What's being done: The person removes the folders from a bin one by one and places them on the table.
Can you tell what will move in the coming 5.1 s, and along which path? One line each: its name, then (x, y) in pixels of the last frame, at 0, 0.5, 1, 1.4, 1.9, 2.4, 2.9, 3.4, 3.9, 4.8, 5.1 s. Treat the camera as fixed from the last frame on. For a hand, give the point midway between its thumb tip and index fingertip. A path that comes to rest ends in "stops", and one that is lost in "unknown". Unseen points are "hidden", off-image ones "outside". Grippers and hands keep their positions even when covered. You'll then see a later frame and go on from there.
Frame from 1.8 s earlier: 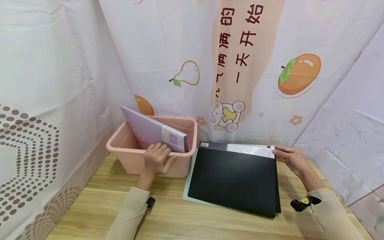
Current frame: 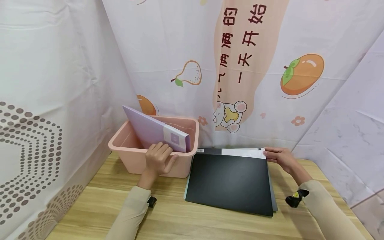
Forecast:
right hand: (265, 152) (263, 152) (263, 154) (262, 154) (262, 155) (262, 155) (260, 157) stops

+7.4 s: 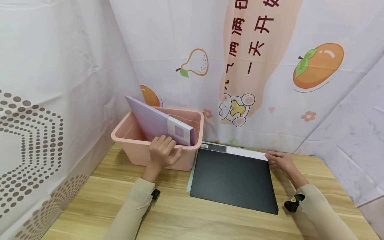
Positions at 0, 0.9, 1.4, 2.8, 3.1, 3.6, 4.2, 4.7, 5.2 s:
right hand: (265, 155) (265, 154) (265, 152) (245, 119) (222, 119) (194, 125) (186, 132) (190, 120) (189, 118)

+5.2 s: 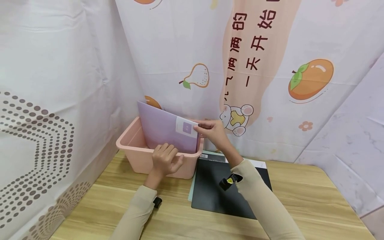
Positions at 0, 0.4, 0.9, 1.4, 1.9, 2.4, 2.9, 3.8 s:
lavender folder: (169, 135) (169, 134) (170, 129) (172, 119) (178, 110) (181, 105) (185, 99) (207, 122)
right hand: (192, 126) (194, 124) (200, 119) (210, 108) (221, 105) (225, 98) (231, 91) (258, 98)

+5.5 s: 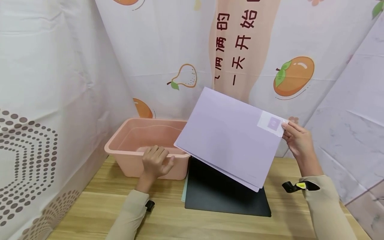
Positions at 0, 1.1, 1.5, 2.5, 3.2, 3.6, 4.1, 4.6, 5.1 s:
lavender folder: (232, 138) (256, 154) (253, 166) (248, 170) (245, 172) (243, 172) (241, 171) (241, 172) (245, 176)
right hand: (285, 123) (308, 137) (301, 142) (292, 144) (287, 145) (284, 146) (282, 145) (282, 146) (285, 148)

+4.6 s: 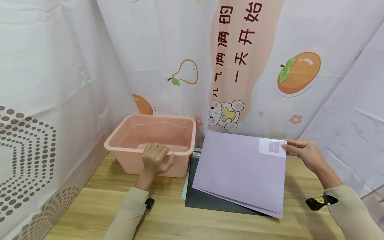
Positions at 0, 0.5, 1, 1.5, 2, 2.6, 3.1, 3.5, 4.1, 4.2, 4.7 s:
lavender folder: (241, 171) (246, 175) (242, 177) (238, 176) (236, 174) (232, 174) (230, 175) (228, 176) stops
right hand: (285, 146) (288, 148) (284, 147) (277, 146) (273, 144) (268, 145) (266, 146) (265, 146) (262, 148) stops

